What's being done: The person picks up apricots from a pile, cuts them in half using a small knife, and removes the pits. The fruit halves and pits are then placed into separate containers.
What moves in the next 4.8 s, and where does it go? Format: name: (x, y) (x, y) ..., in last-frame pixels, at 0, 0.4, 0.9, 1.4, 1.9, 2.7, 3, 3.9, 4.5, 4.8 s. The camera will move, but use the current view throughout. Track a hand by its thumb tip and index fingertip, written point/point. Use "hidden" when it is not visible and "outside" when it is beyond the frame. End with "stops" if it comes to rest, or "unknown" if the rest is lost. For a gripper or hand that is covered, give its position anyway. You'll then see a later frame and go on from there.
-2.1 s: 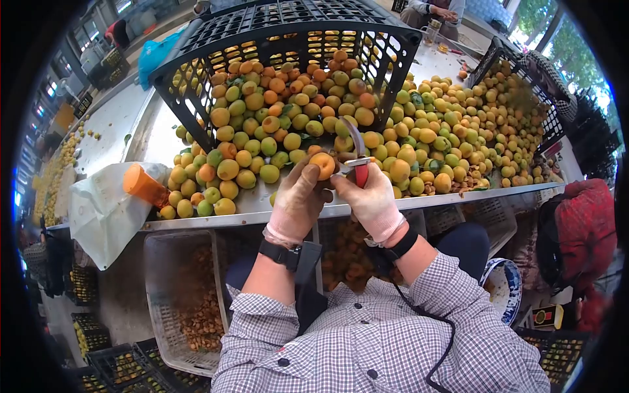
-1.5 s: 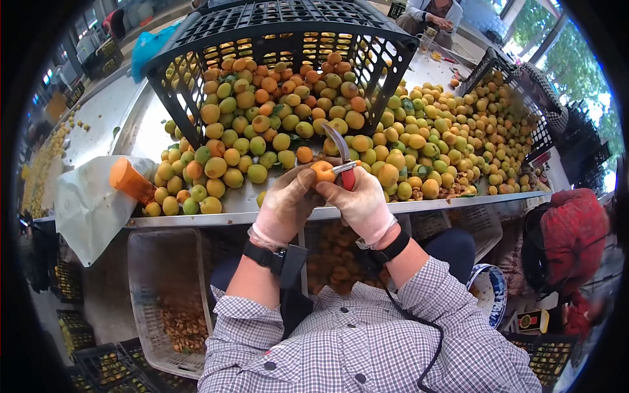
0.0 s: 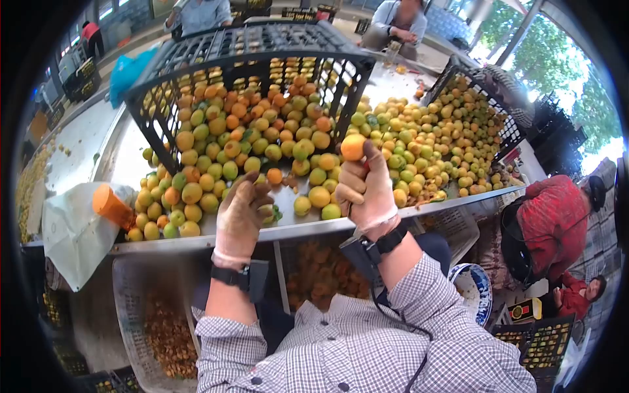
small curved knife with red handle: (365, 167) (362, 160) (359, 152) (287, 187) (293, 183) (289, 186) (287, 189) (287, 199) (285, 201) (282, 202)
small orange apricot: (353, 148) (397, 129) (340, 164) (304, 175) (268, 187) (273, 194) (272, 197) (271, 191) (263, 187) (268, 187)
left hand: (243, 185)/(254, 176) (236, 184)/(244, 175) (257, 188)/(262, 178) (281, 193)/(287, 182) (251, 186)/(265, 174) (265, 187)/(273, 180) (269, 192)/(276, 186) (265, 189)/(271, 176) (266, 187)/(261, 175) (267, 185)/(270, 181)
right hand: (370, 141)/(361, 159) (413, 127)/(401, 139) (334, 166)/(332, 166) (284, 207)/(291, 178) (293, 202)/(294, 200) (290, 205)/(296, 196) (286, 207)/(290, 197) (293, 218)/(297, 208) (291, 219)/(295, 213) (290, 217)/(294, 212)

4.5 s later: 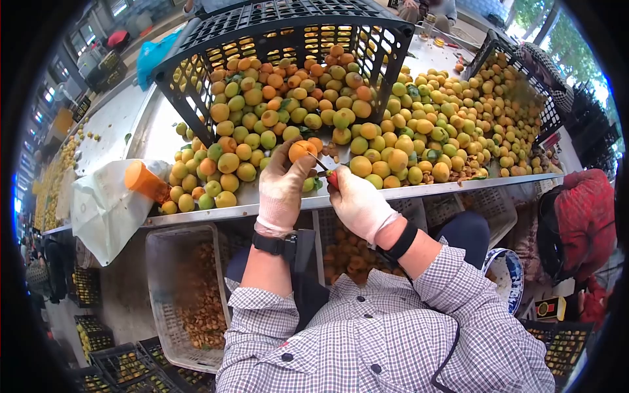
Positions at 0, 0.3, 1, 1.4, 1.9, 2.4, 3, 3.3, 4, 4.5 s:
small curved knife with red handle: (325, 169) (322, 170) (350, 144) (365, 138) (365, 136) (370, 159) (372, 154) stops
small orange apricot: (303, 153) (307, 153) (324, 161) (339, 159) (335, 153) (355, 194) hidden hidden hidden hidden
large orange apricot: (228, 162) (228, 162) (228, 162) (228, 162) (228, 162) (228, 162) (225, 146) (225, 148) (232, 148) (236, 147)
left hand: (306, 153)/(301, 142) (307, 151)/(310, 148) (329, 163)/(322, 148) (319, 161)/(322, 142) (297, 149)/(316, 140) (347, 195)/(345, 190) (229, 151)/(210, 141) (292, 170)/(283, 163) (238, 156)/(224, 141) (243, 154)/(226, 139)
right hand: (331, 187)/(336, 182) (330, 186)/(334, 180) (338, 160)/(342, 170) (366, 149)/(351, 163) (367, 150)/(349, 159) (369, 169)/(366, 178) (366, 164)/(365, 168) stops

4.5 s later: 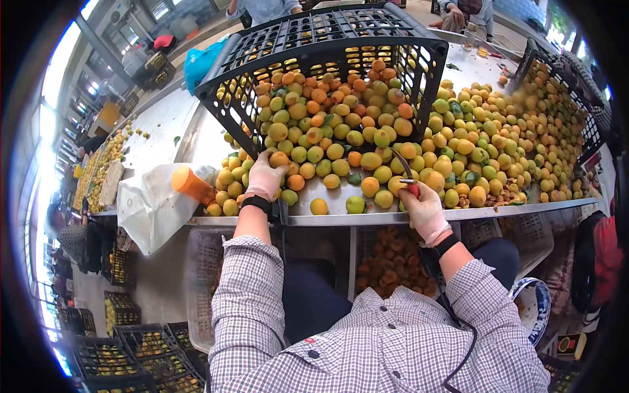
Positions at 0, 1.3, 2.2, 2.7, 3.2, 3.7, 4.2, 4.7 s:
small curved knife with red handle: (410, 180) (368, 192) (377, 195) (374, 195) (370, 193) stops
large orange apricot: (279, 160) (345, 170) (356, 174) (356, 174) (354, 174) (352, 172) (348, 172) (346, 172)
left hand: (286, 167)/(270, 151) (340, 178)/(341, 157) (352, 182)/(356, 159) (357, 184)/(355, 166) (355, 181)/(349, 165) (351, 176)/(354, 161) (334, 170)/(352, 169) (325, 164)/(347, 165)
right hand: (401, 191)/(400, 191) (366, 206)/(372, 201) (378, 208)/(385, 201) (373, 208)/(380, 202) (370, 205)/(378, 194) (372, 205)/(381, 196) (374, 203)/(378, 197) (375, 206)/(383, 200)

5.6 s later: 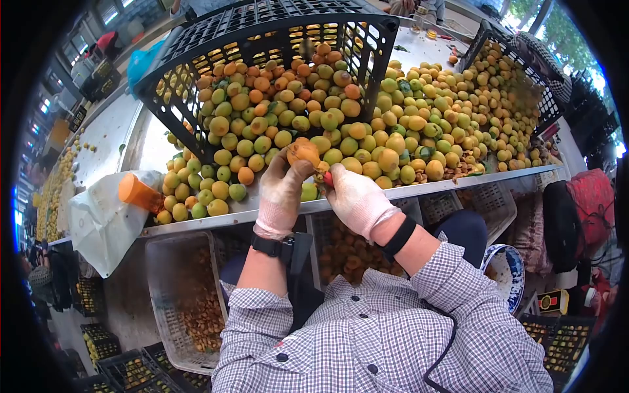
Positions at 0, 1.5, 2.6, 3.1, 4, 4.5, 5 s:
small curved knife with red handle: (322, 173) (310, 166) hidden (496, 185) (365, 125) (360, 130) (344, 133)
large orange apricot: (303, 154) (306, 181) (315, 184) (322, 187) (319, 195) (320, 196) (306, 180)
left hand: (304, 158)/(304, 146) (277, 158)/(303, 160) (289, 155)/(329, 173) (296, 152)/(331, 168) (279, 157)/(327, 174) (287, 157)/(323, 175) (267, 156)/(313, 158)
right hand: (329, 187)/(335, 180) (301, 205)/(308, 165) (526, 242)/(521, 235) (514, 164)/(509, 165) (338, 126)/(344, 151) (336, 132)/(339, 157) (323, 145)/(323, 155)

